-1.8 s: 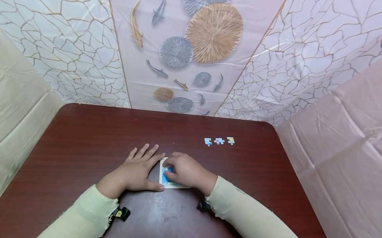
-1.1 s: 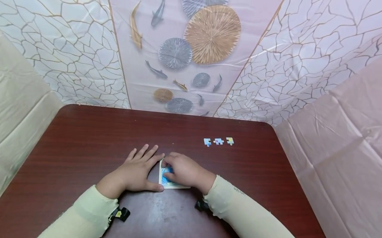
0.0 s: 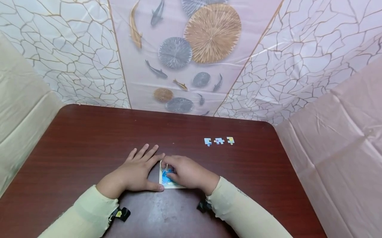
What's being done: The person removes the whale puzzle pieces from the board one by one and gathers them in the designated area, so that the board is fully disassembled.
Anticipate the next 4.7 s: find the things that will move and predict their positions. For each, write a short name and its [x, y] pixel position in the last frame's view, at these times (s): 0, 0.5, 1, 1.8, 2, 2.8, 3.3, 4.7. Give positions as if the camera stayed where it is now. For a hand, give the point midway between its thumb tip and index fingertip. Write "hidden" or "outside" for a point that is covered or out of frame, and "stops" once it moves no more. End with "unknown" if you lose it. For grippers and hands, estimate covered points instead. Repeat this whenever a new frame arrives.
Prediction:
blue whale-head puzzle piece: [167, 171] [168, 173] [168, 171] [183, 165] [192, 161] [211, 152] stops
right hand: [169, 171] [168, 174] [169, 172] [188, 160] [195, 157] [214, 148] stops

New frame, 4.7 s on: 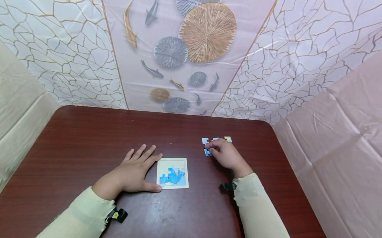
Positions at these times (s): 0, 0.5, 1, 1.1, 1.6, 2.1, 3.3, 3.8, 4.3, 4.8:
right hand: [211, 148] [212, 147] [202, 149] [199, 151] [183, 162] [176, 167] [175, 171] stops

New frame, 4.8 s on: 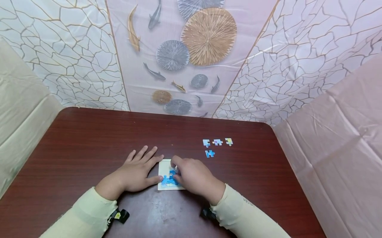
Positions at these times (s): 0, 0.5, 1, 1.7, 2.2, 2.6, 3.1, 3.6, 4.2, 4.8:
blue whale-body puzzle piece: [173, 174] [173, 173] [180, 170] [209, 149] [219, 148] [221, 150] stops
right hand: [177, 171] [178, 170] [184, 164] [214, 145] [224, 143] [226, 145] [225, 147] [225, 148] [225, 148] [217, 146]

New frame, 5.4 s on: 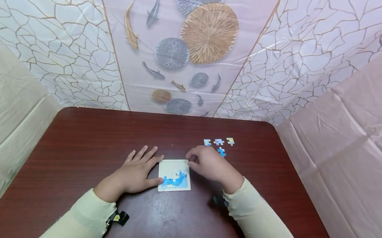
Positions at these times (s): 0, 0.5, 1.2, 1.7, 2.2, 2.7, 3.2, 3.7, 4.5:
whale-tail puzzle piece: [183, 175] [183, 175] [182, 175] [182, 175] [181, 175] [182, 175] [181, 175] [187, 169] [220, 151]
right hand: [192, 161] [184, 170] [184, 174] [184, 174] [184, 174] [186, 175] [186, 175] [192, 165] [223, 147]

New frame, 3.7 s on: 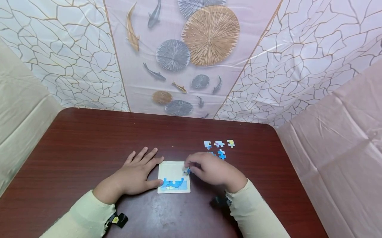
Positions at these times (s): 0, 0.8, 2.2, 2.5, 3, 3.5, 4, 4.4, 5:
whale-tail puzzle piece: [187, 171] [220, 153] [233, 154] stops
right hand: [192, 167] [223, 149] [237, 149] [237, 148] [236, 146] [213, 146] [185, 165] [173, 177] [170, 184]

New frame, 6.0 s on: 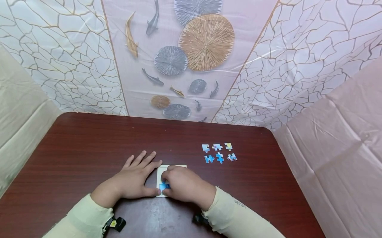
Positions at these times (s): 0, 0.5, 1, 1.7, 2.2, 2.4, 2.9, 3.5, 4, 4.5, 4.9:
blue corner puzzle piece: [164, 187] [163, 187] [164, 187] [175, 179] [200, 167] [208, 164] [211, 169] [211, 169] [211, 169] [211, 172] hidden
right hand: [168, 186] [168, 186] [169, 184] [180, 175] [203, 162] [212, 160] [216, 164] [215, 165] [215, 165] [206, 163] [187, 172]

